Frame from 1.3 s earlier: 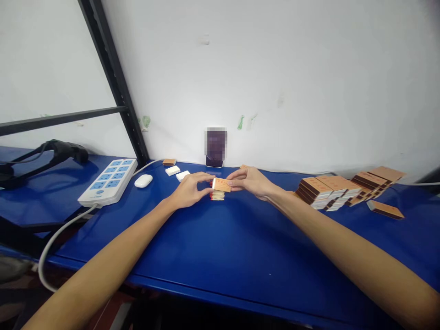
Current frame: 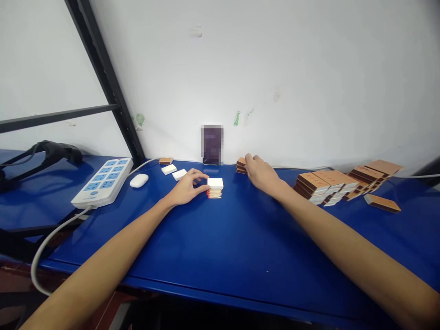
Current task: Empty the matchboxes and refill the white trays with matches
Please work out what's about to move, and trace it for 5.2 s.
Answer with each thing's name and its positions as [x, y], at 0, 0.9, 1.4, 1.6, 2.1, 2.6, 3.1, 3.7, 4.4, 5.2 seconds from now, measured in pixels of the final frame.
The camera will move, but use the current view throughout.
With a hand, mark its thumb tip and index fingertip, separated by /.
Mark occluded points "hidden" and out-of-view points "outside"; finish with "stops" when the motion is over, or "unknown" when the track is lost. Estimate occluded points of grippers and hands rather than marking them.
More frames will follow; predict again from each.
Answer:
white matchbox tray: [215, 183] [201, 170] [182, 172] [182, 173] [178, 173] stops
brown matchbox sleeve: [305, 179] [305, 179] [268, 184] [252, 186] [213, 184] [220, 180] [217, 186] [217, 196] [239, 192] [240, 175]
white matchbox tray: hidden hidden hidden hidden [222, 186] [209, 181] [208, 187] [209, 195] [214, 196] [214, 193]
left hand: [210, 186]/[210, 179] [197, 174]/[194, 168] [176, 173]/[176, 169] [180, 170]/[181, 167] [211, 192]/[215, 176] [214, 187]/[215, 176] [209, 192]/[214, 184] [208, 202]/[201, 199] [206, 202]/[202, 198] [207, 199]/[207, 192]
right hand: [250, 165]/[246, 164] [269, 158]/[268, 154] unknown

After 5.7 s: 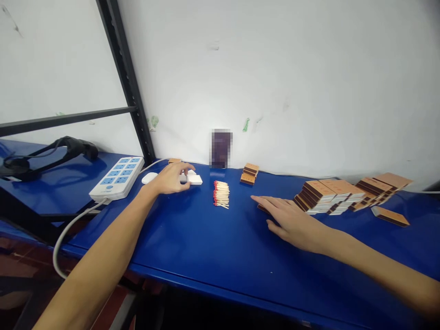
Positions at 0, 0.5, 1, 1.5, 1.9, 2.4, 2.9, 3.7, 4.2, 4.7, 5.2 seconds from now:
white matchbox tray: [195, 179] [191, 182] [189, 180] stops
brown matchbox sleeve: hidden [254, 203] [236, 217] [239, 214] [240, 215] [235, 204] [239, 191] [236, 207] [233, 203] [233, 199] [227, 206]
white matchbox tray: hidden hidden hidden hidden hidden [237, 202] [230, 192] hidden hidden [223, 198] [217, 206]
left hand: [190, 184]/[195, 172] [199, 185]/[200, 172] [196, 185]/[195, 172] [194, 180]/[192, 170] [190, 177]/[188, 167] [195, 173]/[193, 170] [223, 198]/[230, 188] [237, 216]/[247, 197] [232, 211]/[247, 194] [222, 205]/[225, 194] [215, 212]/[215, 202]
right hand: [270, 218]/[252, 199] [251, 207]/[242, 194] [233, 219]/[221, 211] [235, 216]/[223, 208] [235, 215]/[226, 210] [237, 209]/[232, 200] [244, 188]/[247, 191] [241, 200]/[236, 189] [238, 204]/[234, 190] [235, 202]/[234, 196] [228, 212]/[225, 201]

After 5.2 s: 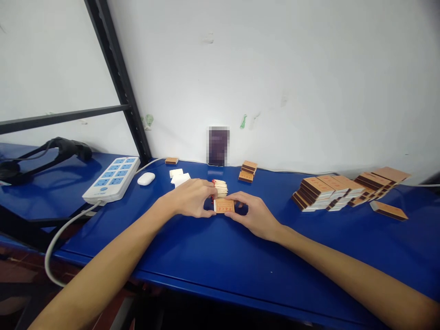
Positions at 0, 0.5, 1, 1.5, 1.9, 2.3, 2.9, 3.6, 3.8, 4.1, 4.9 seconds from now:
brown matchbox sleeve: [225, 205] [229, 203] [247, 173] stops
white matchbox tray: [214, 205] [215, 203] [218, 200] [218, 196] [197, 186] [184, 191] [183, 193] [183, 192] stops
brown matchbox sleeve: hidden hidden hidden hidden hidden hidden hidden [280, 178] [238, 202] [232, 205] [236, 203]
white matchbox tray: hidden hidden hidden hidden hidden hidden hidden hidden [243, 209] [238, 213] [222, 212]
left hand: [213, 212]/[213, 201] [211, 211]/[209, 200] [211, 208]/[210, 198] [210, 204]/[208, 194] [192, 192]/[188, 186] [180, 200]/[175, 194] [194, 186]/[182, 185] [205, 184]/[204, 182] [216, 199]/[223, 179] [220, 205]/[232, 191] [229, 203]/[223, 206]
right hand: [227, 212]/[223, 200] [232, 209]/[226, 197] [249, 179]/[249, 176] [246, 182]/[243, 178] [221, 216]/[223, 199] [216, 210]/[220, 200] [264, 188]/[258, 174] [278, 192]/[269, 174] [236, 215]/[231, 195] [235, 212]/[226, 193] [240, 200]/[234, 199]

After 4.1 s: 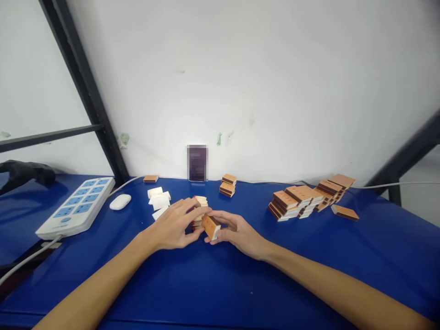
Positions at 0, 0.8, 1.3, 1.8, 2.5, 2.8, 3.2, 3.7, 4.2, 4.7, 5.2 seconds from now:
brown matchbox sleeve: [210, 226] [214, 226] [203, 242] [224, 222] [218, 203] stops
white matchbox tray: [217, 233] [202, 233] [193, 234] [198, 231] [197, 223] [181, 205] [173, 209] hidden hidden hidden hidden
brown matchbox sleeve: [285, 198] [285, 198] [285, 198] [285, 198] [274, 195] [269, 194] [262, 192] [220, 217] [214, 219] [217, 218] [216, 214]
white matchbox tray: hidden hidden hidden hidden hidden hidden hidden [226, 222] [215, 218] [205, 214] [205, 212]
left hand: [200, 225]/[211, 210] [208, 223]/[203, 226] [193, 244]/[190, 230] [193, 243]/[187, 229] [194, 234]/[188, 222] [178, 214]/[173, 206] [188, 226]/[189, 198] [202, 247]/[211, 210] [202, 229]/[208, 208] [202, 225]/[205, 212] [201, 216]/[199, 220]
right hand: [214, 233]/[205, 212] [218, 219]/[214, 218] [210, 244]/[211, 235] [231, 225]/[225, 219] [258, 201]/[251, 190] [287, 207]/[270, 197] [265, 200]/[253, 189] [223, 224]/[216, 209] [222, 221]/[211, 209] [223, 222]/[210, 211] [222, 217]/[210, 211]

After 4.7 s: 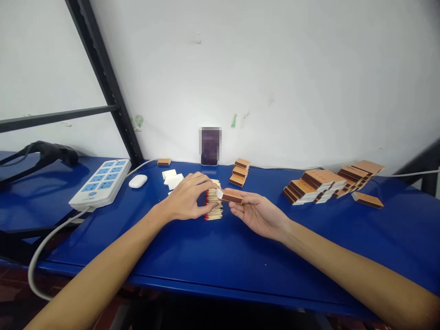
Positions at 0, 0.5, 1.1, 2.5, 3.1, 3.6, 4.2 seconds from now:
brown matchbox sleeve: [232, 196] [232, 193] [218, 195] [235, 175] stops
white matchbox tray: [219, 193] [220, 191] [208, 194] [200, 172] [184, 178] hidden hidden
brown matchbox sleeve: [303, 186] [303, 186] [303, 186] [303, 186] [283, 182] [269, 179] [218, 195]
left hand: [216, 203]/[219, 191] [216, 194]/[213, 199] [212, 201]/[209, 189] [195, 177]/[191, 171] [181, 170]/[177, 166] [192, 174]/[192, 169] [211, 197]/[215, 184]
right hand: [237, 202]/[225, 190] [236, 197]/[225, 190] [223, 200]/[216, 189] [240, 179]/[239, 179] [309, 193]/[279, 179] [273, 188]/[257, 174] [229, 200]/[214, 185]

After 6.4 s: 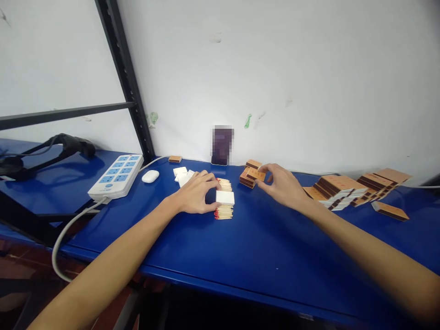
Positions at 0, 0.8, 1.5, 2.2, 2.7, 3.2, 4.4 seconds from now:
white matchbox tray: [225, 197] [207, 171] [194, 172] hidden hidden hidden hidden
brown matchbox sleeve: [314, 193] [314, 193] [314, 193] [289, 191] [274, 190] [243, 191] [244, 202]
left hand: [221, 205]/[220, 193] [204, 177]/[201, 170] [192, 172]/[187, 168] [199, 187]/[202, 178] [206, 186]/[209, 179] [205, 186]/[209, 177] [228, 199]/[227, 193]
right hand: [257, 180]/[258, 174] [237, 216]/[246, 220] [226, 216]/[242, 215] [312, 203]/[289, 192] [273, 198]/[266, 185] [244, 198]/[240, 179] [253, 200]/[242, 194]

